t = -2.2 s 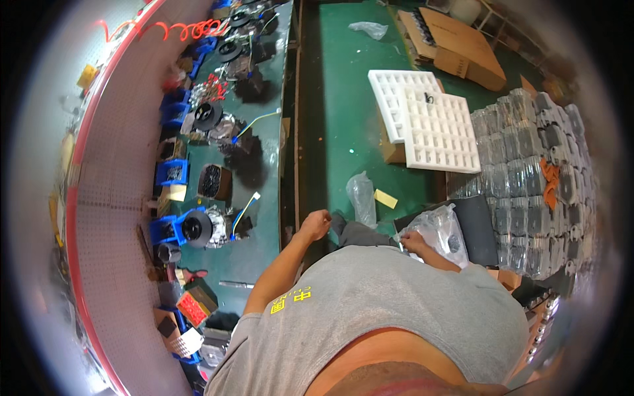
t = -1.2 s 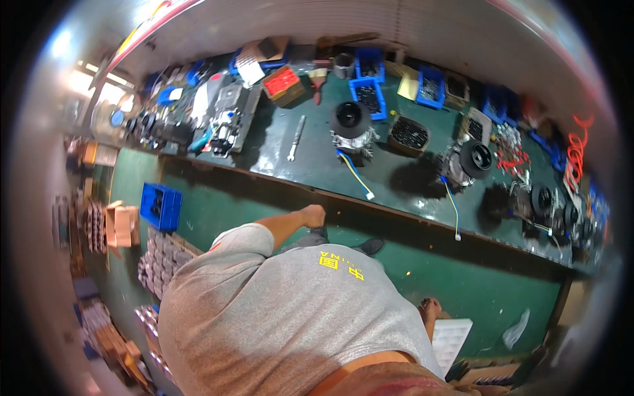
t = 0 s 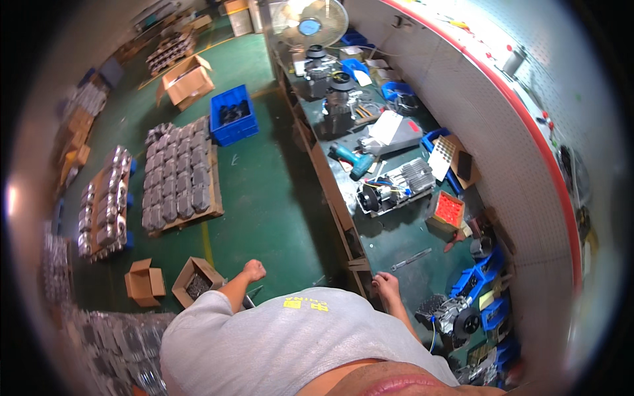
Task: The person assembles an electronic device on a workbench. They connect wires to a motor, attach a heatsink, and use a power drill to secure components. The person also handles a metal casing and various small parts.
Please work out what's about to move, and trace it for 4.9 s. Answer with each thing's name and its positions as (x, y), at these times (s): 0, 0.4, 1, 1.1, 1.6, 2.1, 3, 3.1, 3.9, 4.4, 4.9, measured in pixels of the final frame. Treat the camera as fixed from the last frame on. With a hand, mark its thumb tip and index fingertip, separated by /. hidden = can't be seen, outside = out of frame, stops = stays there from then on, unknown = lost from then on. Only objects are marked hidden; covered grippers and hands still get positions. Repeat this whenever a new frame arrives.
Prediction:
left hand: (263, 274)/(262, 275) (263, 309)/(262, 310) (258, 295)/(257, 293) (261, 298)/(259, 297) (267, 316)/(266, 317) (261, 308)/(261, 308) (292, 356)/(294, 355) (301, 360)/(304, 359) (306, 389)/(309, 390) outside outside
right hand: (375, 279)/(375, 274) (357, 260)/(355, 258) (375, 267)/(376, 266) (382, 270)/(383, 268) (366, 261)/(367, 261) (374, 265)/(375, 266) (308, 241)/(308, 241) (298, 240)/(298, 240) (298, 291)/(301, 289) (280, 347)/(285, 343) (279, 344)/(283, 339)

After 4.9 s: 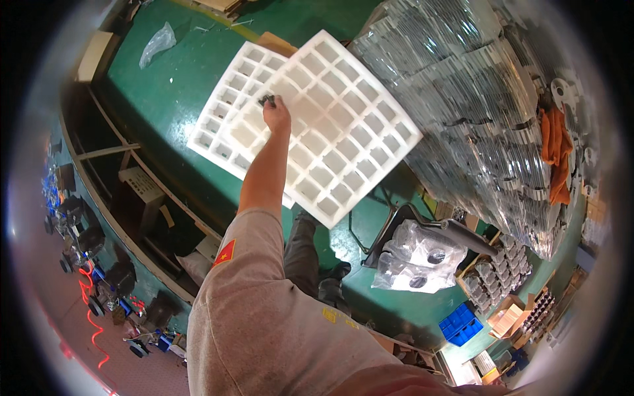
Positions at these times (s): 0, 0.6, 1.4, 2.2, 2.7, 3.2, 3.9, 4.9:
black control module with wires: (266, 100) (253, 98) (224, 67) outside outside outside outside outside
white foam tray with compartments: (325, 127) (299, 114) (283, 110) (283, 110) (283, 110) hidden hidden hidden
left hand: (279, 97)/(280, 104) (261, 93)/(269, 103) (217, 46)/(224, 62) (392, 387)/(387, 379) (388, 394)/(386, 386) (389, 394)/(385, 389) outside outside
right hand: (372, 314)/(369, 313) (368, 330)/(368, 327) (343, 332)/(344, 327) (413, 381)/(418, 372) outside/(399, 388) outside outside outside

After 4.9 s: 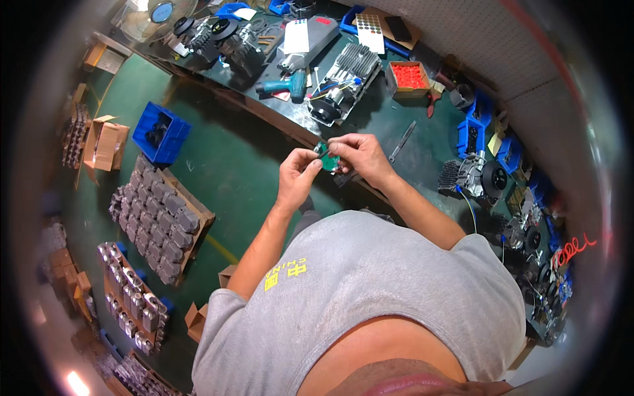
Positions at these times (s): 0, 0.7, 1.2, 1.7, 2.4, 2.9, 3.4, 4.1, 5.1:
black control module with wires: (330, 160) (318, 158) (310, 148) (305, 145) (311, 142) (312, 147) (300, 140) (297, 141) (317, 88)
left hand: (321, 163)/(318, 158) (316, 150)/(319, 148) (305, 144)/(305, 141) (297, 139)/(300, 134) (306, 139)/(307, 127) (305, 143)/(306, 127) (290, 157)/(305, 125) (298, 155)/(298, 131) (315, 100)/(319, 75)
right hand: (333, 145)/(329, 146) (323, 142)/(325, 141) (319, 136)/(320, 133) (314, 131)/(309, 138) (322, 124)/(317, 139) (318, 138)/(316, 143) (323, 131)/(319, 138) (327, 120)/(330, 114) (330, 81)/(327, 85)

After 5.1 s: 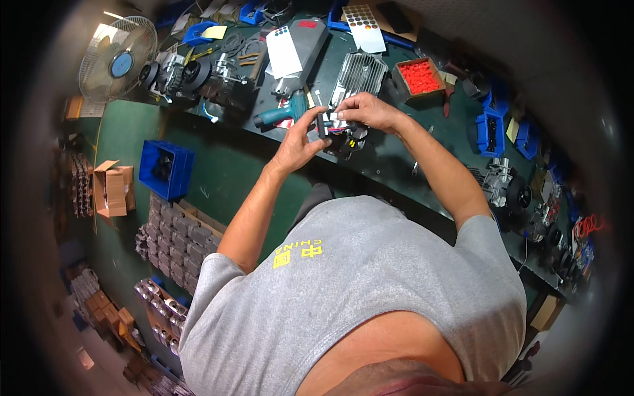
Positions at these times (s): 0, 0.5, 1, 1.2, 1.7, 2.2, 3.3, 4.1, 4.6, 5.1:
black control module with wires: (326, 128) (324, 123) (325, 124) (326, 125) (328, 124) (374, 139) (394, 126) (391, 122) (369, 138) (367, 139)
small red plastic cap: hidden hidden hidden hidden hidden (319, 129) (371, 107) (377, 108) hidden hidden
motor wire with white connector: (335, 116) (332, 113) (332, 114) (333, 115) (335, 115) (368, 116) hidden hidden (363, 116) (349, 118)
left hand: (327, 143)/(325, 110) (325, 137)/(325, 104) (326, 139)/(328, 105) (328, 141)/(332, 107) (333, 143)/(333, 107) (319, 133)/(315, 122) (372, 114)/(370, 105) (374, 112)/(373, 106) (357, 126)/(354, 132) (345, 119)/(344, 125)
right hand: (339, 117)/(335, 119) (337, 112)/(333, 115) (337, 113)/(336, 117) (338, 115)/(337, 119) (338, 115)/(337, 120) (378, 126)/(376, 133) (401, 109)/(397, 124) (399, 109)/(390, 119) (379, 122)/(378, 134) (380, 122)/(378, 133)

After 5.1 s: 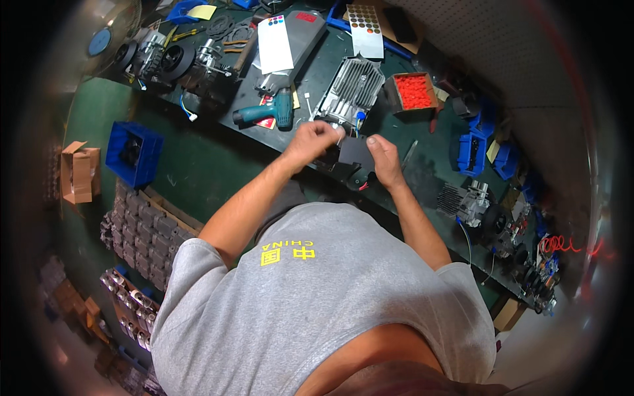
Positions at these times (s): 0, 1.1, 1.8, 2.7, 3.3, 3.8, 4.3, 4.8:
black control module with wires: (357, 153) (369, 138) (368, 137) (366, 137) (364, 138) (364, 138) (347, 147) (341, 150)
motor wire with white connector: (339, 128) (349, 133) (347, 130) (348, 131) (348, 131) (347, 132) (352, 130) (357, 128)
left hand: (336, 129)/(333, 135) (345, 136)/(345, 132) (342, 131)/(345, 129) (346, 135)/(347, 134) (346, 135)/(347, 133) (343, 136)/(343, 132) (333, 145)/(333, 145) (332, 147)/(328, 146)
right hand: (372, 139)/(367, 148) (376, 128)/(365, 134) (376, 128)/(365, 134) (374, 127)/(361, 134) (373, 128)/(360, 134) (373, 127)/(358, 133) (364, 135)/(358, 143) (353, 144)/(352, 148)

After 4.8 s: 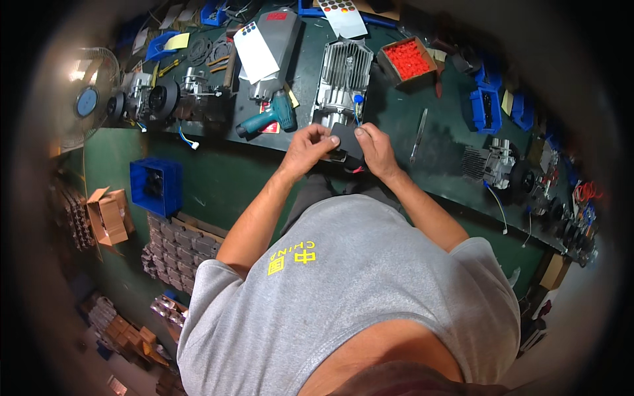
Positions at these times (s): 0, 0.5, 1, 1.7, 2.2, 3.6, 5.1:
black control module with wires: (347, 140) (336, 126) (342, 120) stops
left hand: (337, 139)/(333, 138) (325, 115)/(320, 124) (331, 110)/(326, 120) (333, 114)/(328, 122) (333, 115)/(325, 124) (335, 116)/(327, 121) (345, 120)/(329, 110)
right hand: (357, 130)/(358, 134) (363, 127)/(361, 129) (361, 122)/(359, 131) (353, 127)/(358, 139) (353, 127)/(352, 132) (354, 128)/(352, 132) (369, 134)/(364, 134)

